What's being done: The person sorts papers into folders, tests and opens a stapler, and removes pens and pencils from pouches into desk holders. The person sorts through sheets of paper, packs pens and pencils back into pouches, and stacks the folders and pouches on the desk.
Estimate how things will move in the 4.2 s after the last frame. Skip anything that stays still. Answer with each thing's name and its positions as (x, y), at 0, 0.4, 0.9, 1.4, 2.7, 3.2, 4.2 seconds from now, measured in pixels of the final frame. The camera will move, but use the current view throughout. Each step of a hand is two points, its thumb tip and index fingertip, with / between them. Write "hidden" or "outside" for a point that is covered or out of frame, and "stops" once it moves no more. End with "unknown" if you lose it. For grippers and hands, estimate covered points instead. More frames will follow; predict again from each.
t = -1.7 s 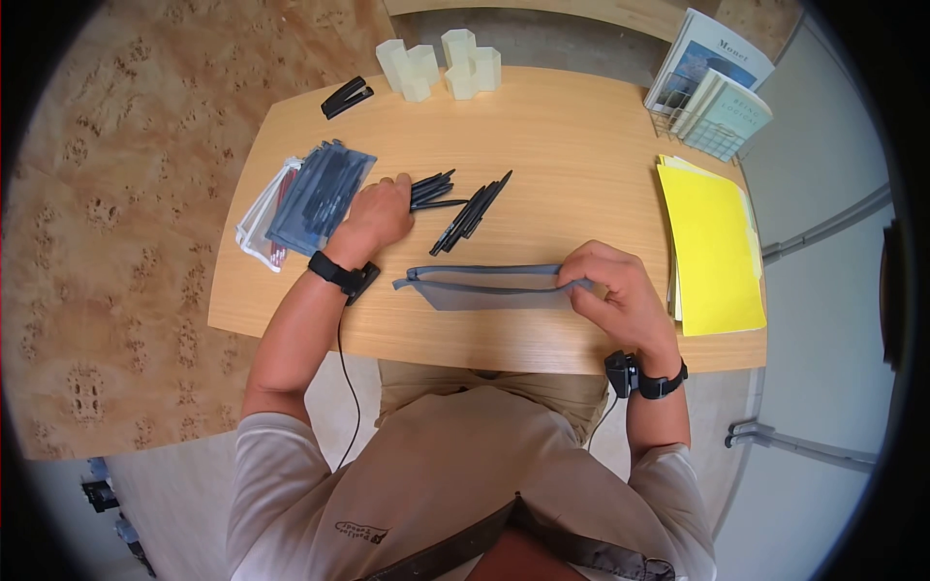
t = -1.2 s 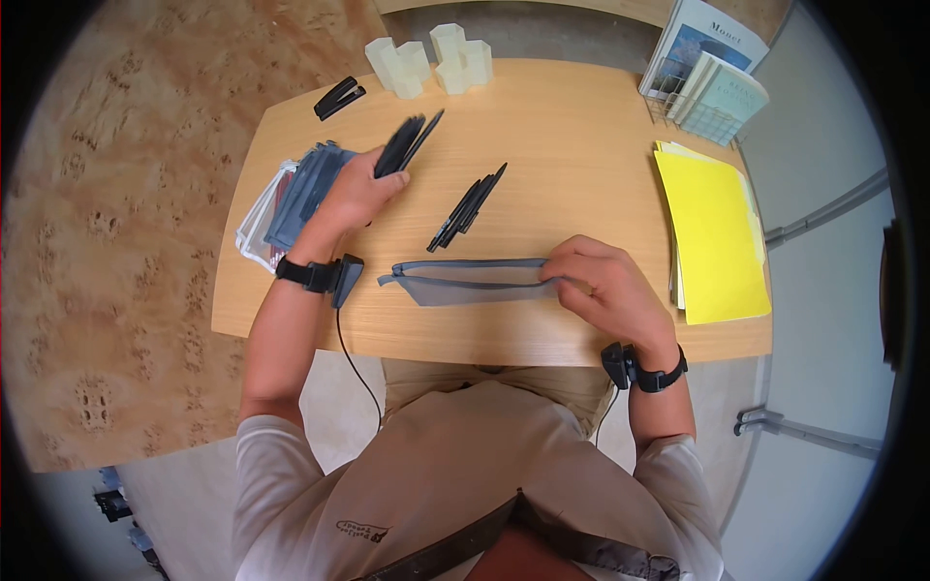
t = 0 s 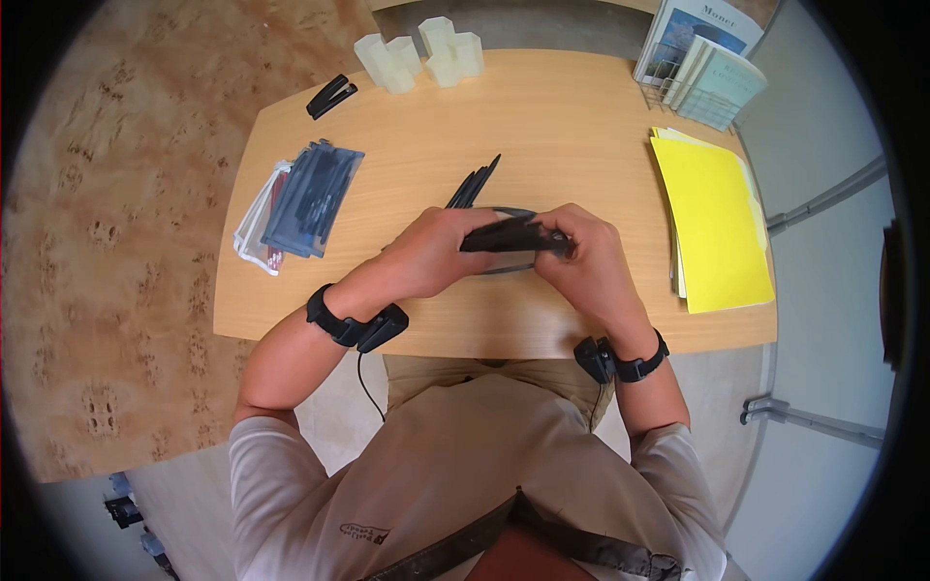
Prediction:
gray mesh zipper pouch: (501, 260) (494, 238) (496, 230) (497, 238) (494, 251) (511, 256) (507, 247)
larger bunch of black pens: (506, 235) (496, 260) (499, 250) (492, 256) (492, 256) hidden hidden
smaller bunch of black pens: (469, 189) (469, 189) (469, 189) (469, 189) (417, 133) (514, 253) hidden
left hand: (493, 257)/(500, 238) (476, 269)/(477, 253) (465, 249)/(483, 231) (456, 209)/(457, 186) (447, 153)/(452, 156) (484, 267)/(488, 252) (500, 233)/(503, 222)
right hand: (544, 248)/(537, 230) (539, 249)/(529, 233) (555, 239)/(542, 229) (569, 243)/(555, 234) (577, 251)/(562, 240) (565, 253)/(551, 239) (561, 246)/(563, 229)

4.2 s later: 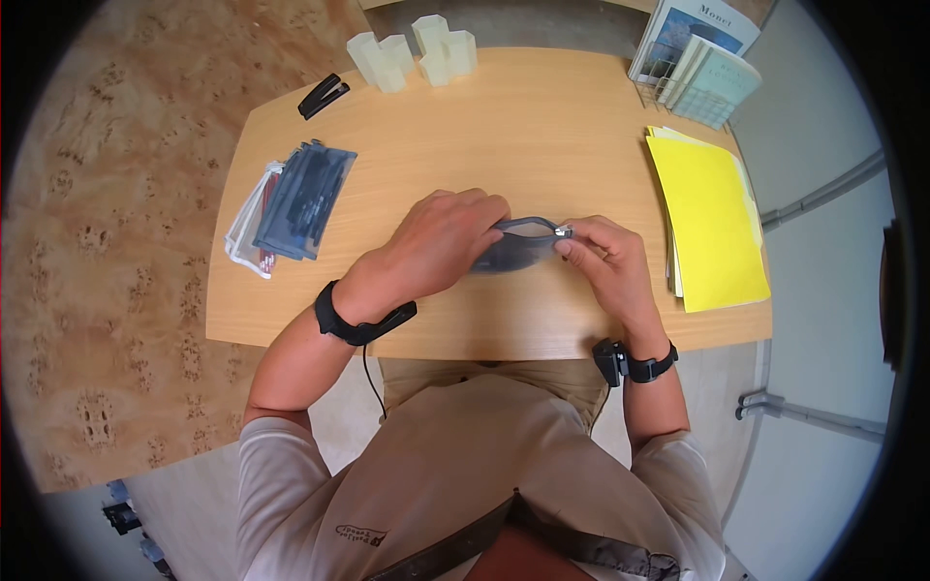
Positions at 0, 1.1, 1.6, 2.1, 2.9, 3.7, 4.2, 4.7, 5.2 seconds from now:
gray mesh zipper pouch: (504, 248) (502, 242) (508, 238) (375, 195) (380, 190) (373, 183) stops
gray mesh pouch with blue pens: (269, 212) (269, 212) (269, 212) (269, 212) (269, 212) (269, 212) (269, 212) (267, 202) (254, 150)
white mesh pouch with red pencils: (247, 225) (247, 225) (247, 225) (247, 225) (246, 228) (239, 196) (250, 150) (214, 141) (214, 141)
left hand: (497, 235)/(499, 223) (488, 226)/(475, 224) (446, 227)/(435, 200) (363, 215)/(352, 219) (248, 216)/(235, 198) (243, 204)/(235, 204) (252, 161)/(243, 162) (276, 191)/(275, 187) (239, 146)/(233, 148)
right hand: (558, 248)/(560, 230) (538, 246)/(540, 234) (569, 223)/(566, 220) (476, 232)/(473, 202) (396, 250)/(378, 203) (388, 246)/(370, 199) stops

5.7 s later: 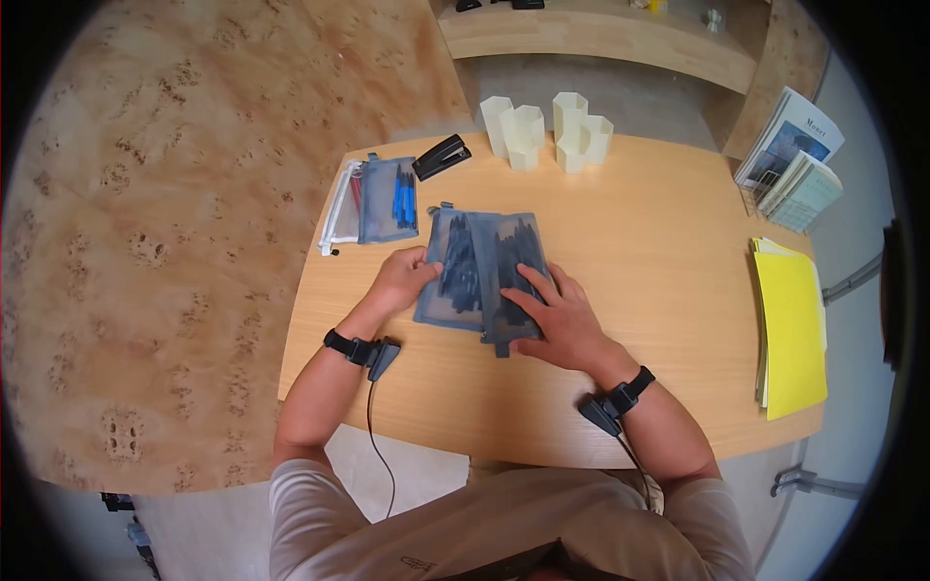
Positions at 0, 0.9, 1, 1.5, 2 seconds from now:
gray mesh zipper pouch: (511, 276) (511, 276) (511, 276) (420, 206) (381, 197)
gray mesh pouch with black pens: (455, 269) (376, 188) (368, 188) stops
left hand: (440, 268)/(432, 274) (372, 200)/(365, 192) (439, 240)/(431, 243) (395, 214)/(395, 218) (363, 201)/(345, 191)
right hand: (518, 346)/(509, 293) (518, 345)/(511, 294) (518, 345)/(511, 291) (536, 295)/(544, 260) (538, 299)/(539, 282)

